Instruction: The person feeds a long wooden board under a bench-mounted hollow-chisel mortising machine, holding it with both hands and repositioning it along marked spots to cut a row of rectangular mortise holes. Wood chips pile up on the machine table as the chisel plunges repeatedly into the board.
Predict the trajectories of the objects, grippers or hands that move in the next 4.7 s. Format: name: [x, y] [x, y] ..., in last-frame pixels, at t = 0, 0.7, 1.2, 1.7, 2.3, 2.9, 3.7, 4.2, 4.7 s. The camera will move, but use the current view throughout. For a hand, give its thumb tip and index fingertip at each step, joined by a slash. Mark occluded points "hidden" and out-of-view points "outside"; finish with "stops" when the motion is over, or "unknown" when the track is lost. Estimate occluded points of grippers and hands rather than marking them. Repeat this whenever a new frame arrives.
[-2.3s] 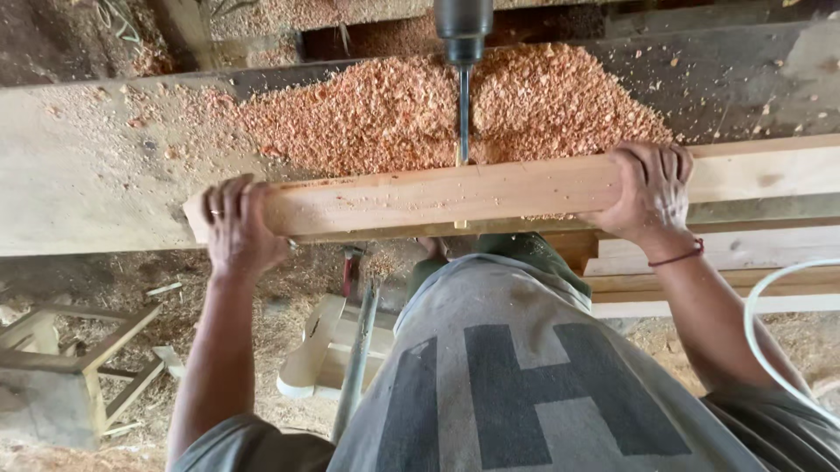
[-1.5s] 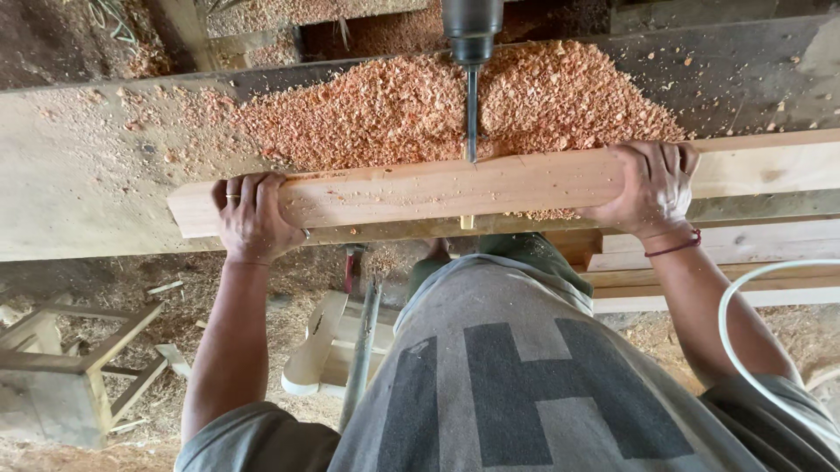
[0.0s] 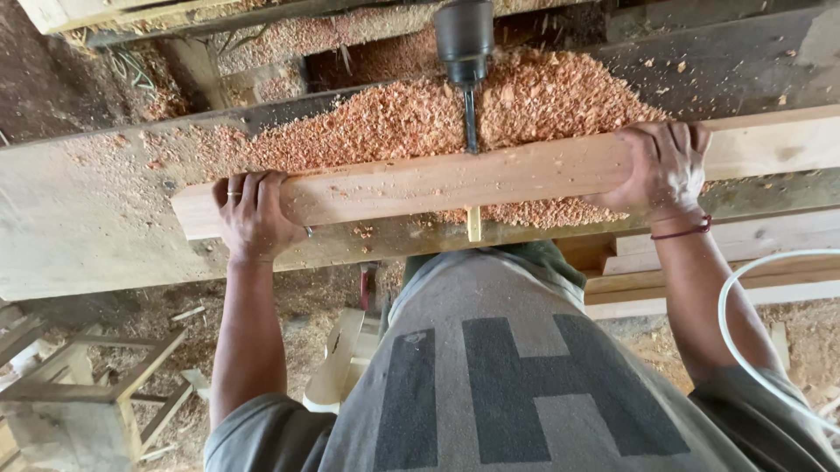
long pale wooden board: [500, 176] [521, 210] [532, 197] [539, 191] [535, 187] [531, 184] [520, 175] [527, 175] [524, 194]
left hand: [277, 188]/[280, 177] [328, 234]/[326, 214] [369, 213]/[357, 201] [392, 209]/[364, 192] [380, 199]/[361, 186] [396, 207]/[355, 181] [347, 186]/[350, 166] [345, 186]/[351, 165] [361, 203]/[359, 188]
right hand: [568, 190]/[620, 133] [603, 225]/[635, 169] [578, 218]/[621, 167] [581, 216]/[630, 158] [584, 210]/[629, 156] [579, 206]/[624, 152] [574, 197]/[620, 148] [573, 198]/[623, 143] [574, 213]/[620, 162]

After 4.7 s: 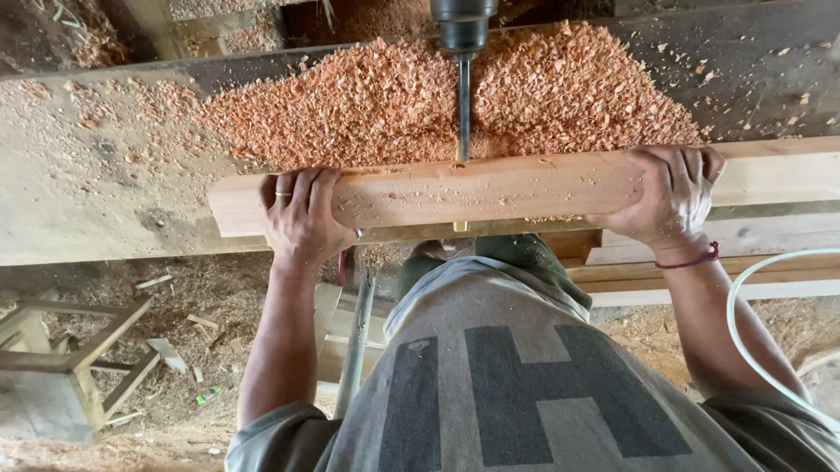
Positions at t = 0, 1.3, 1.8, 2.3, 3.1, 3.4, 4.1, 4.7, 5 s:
long pale wooden board: [524, 187] [522, 174] [516, 167] [514, 156] [519, 181] [516, 178] [516, 170] [513, 152] [519, 156]
left hand: [337, 187]/[335, 171] [322, 175]/[324, 156] [313, 172]/[319, 144] [307, 158]/[314, 128] [318, 185]/[322, 162] [309, 177]/[315, 160] [303, 172]/[311, 151] [300, 149]/[305, 129] [299, 153]/[305, 130]
right hand: [575, 210]/[632, 156] [570, 197]/[628, 140] [570, 192]/[628, 137] [570, 180]/[628, 122] [573, 203]/[624, 151] [569, 197]/[621, 148] [561, 195]/[622, 140] [564, 182]/[627, 120] [569, 180]/[628, 125]

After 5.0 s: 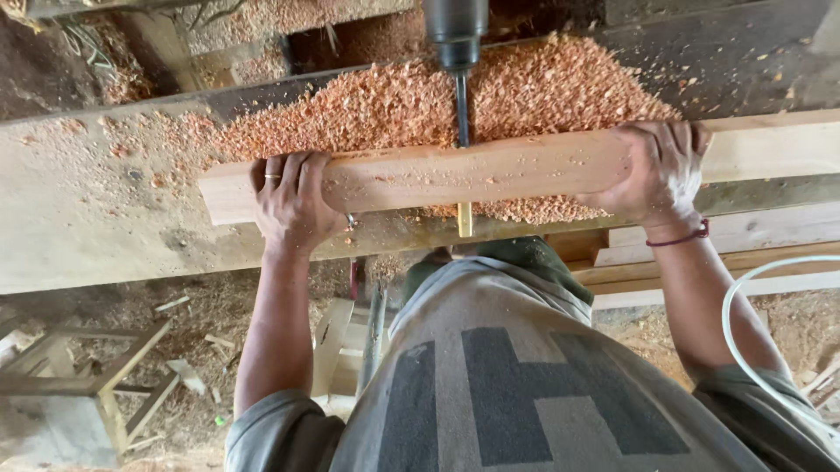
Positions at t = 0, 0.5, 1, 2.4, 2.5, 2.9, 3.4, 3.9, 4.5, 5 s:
long pale wooden board: [518, 169] [520, 190] [512, 188] [510, 172] [511, 168] [515, 168] [515, 193] [511, 187] [510, 181] [508, 172]
left hand: [317, 178]/[323, 156] [334, 202]/[330, 185] [324, 201]/[322, 184] [308, 183]/[313, 163] [307, 176]/[312, 157] [308, 181]/[313, 160] [318, 205]/[320, 188] [323, 198]/[316, 182] [310, 194]/[312, 176] [301, 184]/[308, 163]
right hand: [568, 189]/[618, 136] [569, 208]/[610, 157] [566, 204]/[605, 156] [553, 199]/[607, 140] [555, 191]/[610, 135] [562, 192]/[613, 134] [555, 213]/[605, 159] [552, 207]/[602, 155] [551, 204]/[604, 150] [551, 196]/[603, 143]

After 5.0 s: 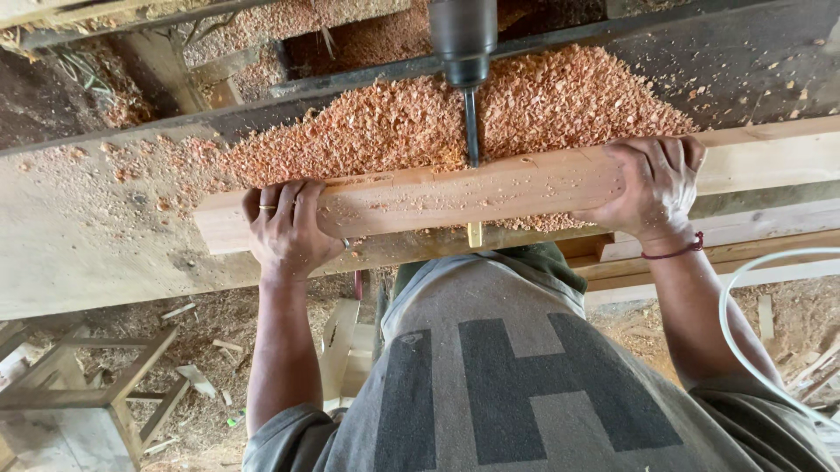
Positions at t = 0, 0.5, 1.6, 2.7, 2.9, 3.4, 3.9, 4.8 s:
long pale wooden board: [518, 185] [521, 182] [514, 201] [515, 181] [511, 182] [513, 204] [506, 204] [512, 191]
left hand: [311, 205]/[317, 184] [318, 201]/[318, 184] [307, 218]/[315, 202] [297, 191]/[303, 173] [297, 195]/[303, 177] [300, 225]/[311, 208] [297, 227]/[308, 203] [292, 208]/[301, 187]
right hand: [560, 205]/[612, 152] [565, 202]/[616, 151] [556, 217]/[603, 167] [555, 198]/[607, 146] [555, 202]/[606, 149] [555, 215]/[599, 168] [548, 224]/[598, 170] [548, 213]/[601, 157]

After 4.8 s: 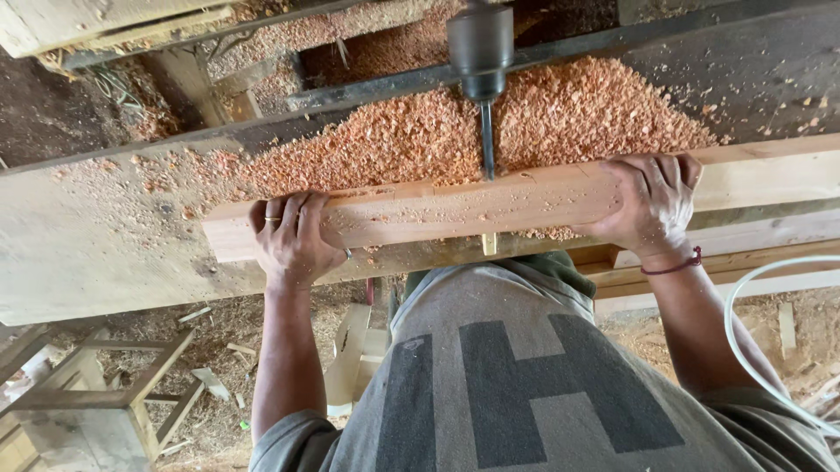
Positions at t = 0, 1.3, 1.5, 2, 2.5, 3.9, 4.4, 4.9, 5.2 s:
long pale wooden board: [524, 199] [517, 213] [517, 213] [516, 212] [519, 208] [526, 220] [520, 214] stops
left hand: [312, 215]/[321, 196] [310, 234]/[321, 213] [308, 232]/[320, 214] [311, 234]/[320, 213] [333, 225]/[317, 210] [313, 241]/[321, 223] [312, 232]/[315, 217] [304, 233]/[313, 213] [305, 229]/[313, 209]
right hand: [558, 220]/[610, 166] [559, 231]/[605, 180] [555, 228]/[604, 177] [553, 227]/[601, 178] [553, 225]/[606, 174] [555, 235]/[603, 189] [554, 235]/[601, 182] stops

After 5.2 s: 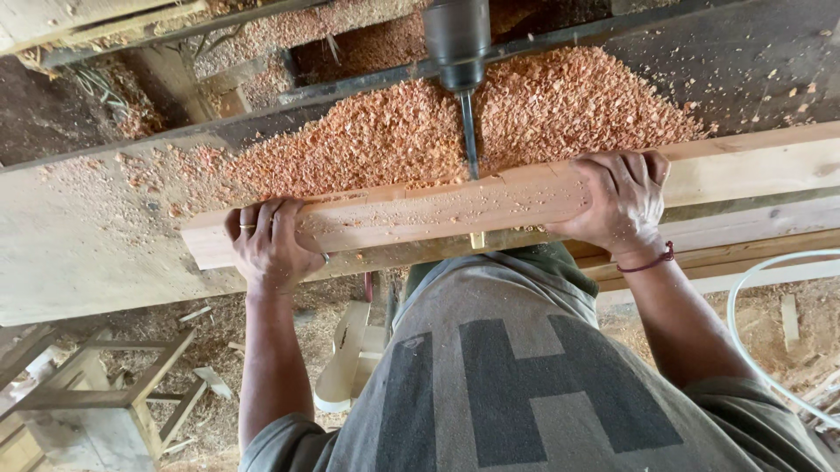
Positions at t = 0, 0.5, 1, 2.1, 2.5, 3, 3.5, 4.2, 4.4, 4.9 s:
left hand: [289, 222]/[297, 202] [284, 214]/[293, 194] [279, 198]/[290, 182] [305, 228]/[297, 212] [297, 246]/[299, 230] [290, 237]/[295, 221] [284, 233]/[290, 215] [277, 229]/[288, 212] [280, 225]/[286, 211] [275, 213]/[280, 196]
right hand: [538, 215]/[580, 166] [535, 214]/[584, 158] [539, 205]/[585, 152] [579, 201]/[619, 148] [571, 215]/[606, 161] [569, 211]/[609, 161] [565, 215]/[610, 162] [563, 209]/[610, 158] [562, 206]/[609, 156] [562, 199]/[609, 146]

